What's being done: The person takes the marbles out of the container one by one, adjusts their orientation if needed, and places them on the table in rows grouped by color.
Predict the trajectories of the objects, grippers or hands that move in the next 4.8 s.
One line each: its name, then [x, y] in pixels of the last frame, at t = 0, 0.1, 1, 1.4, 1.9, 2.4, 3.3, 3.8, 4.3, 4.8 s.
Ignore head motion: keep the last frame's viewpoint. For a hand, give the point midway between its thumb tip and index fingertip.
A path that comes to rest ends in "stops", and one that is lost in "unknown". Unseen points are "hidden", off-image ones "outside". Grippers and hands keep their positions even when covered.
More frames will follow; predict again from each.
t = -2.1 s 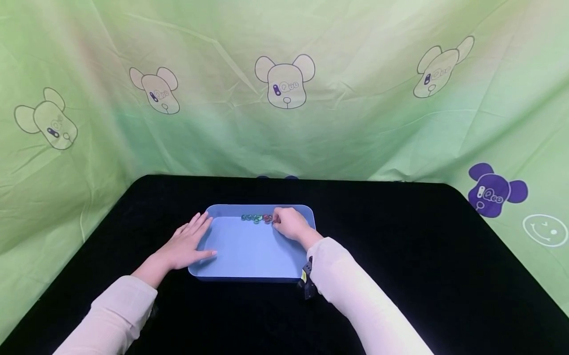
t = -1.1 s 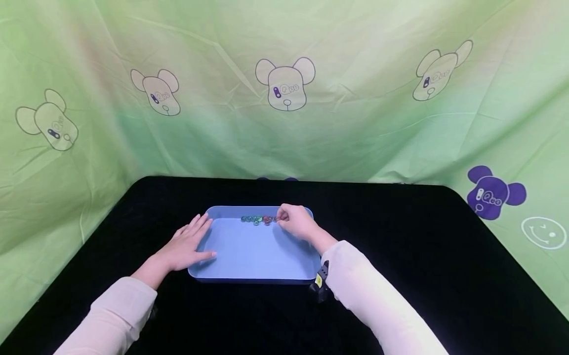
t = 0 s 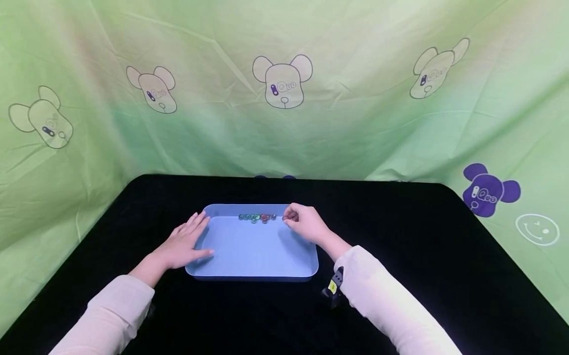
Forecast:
red glass marble: [284, 218] [286, 218] [305, 212] [313, 212] [323, 213] [331, 218] [332, 223] stops
right hand: [299, 219] [301, 219] [319, 214] [329, 213] [339, 215] [346, 219] [347, 225] [347, 226] [348, 225] [352, 224]

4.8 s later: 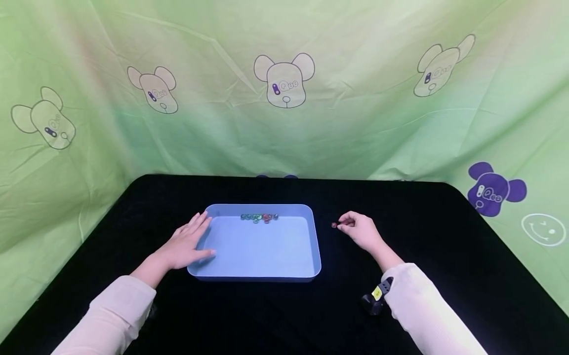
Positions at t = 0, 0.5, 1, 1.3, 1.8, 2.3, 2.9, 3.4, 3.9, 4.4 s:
right hand: [355, 224] [356, 227] [348, 225] [340, 224] [329, 221] [315, 218] [304, 219] [297, 218] [293, 217] [291, 218]

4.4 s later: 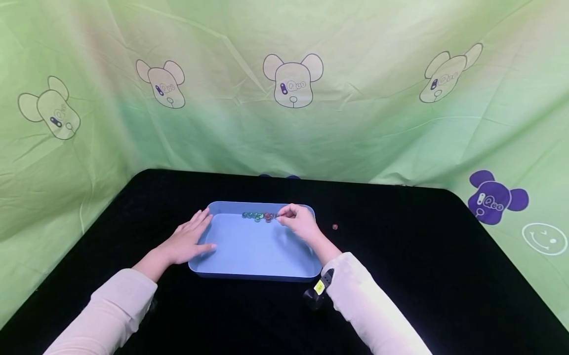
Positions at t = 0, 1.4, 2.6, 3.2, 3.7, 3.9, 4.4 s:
right hand: [293, 218] [288, 218] [280, 214] [281, 215] stops

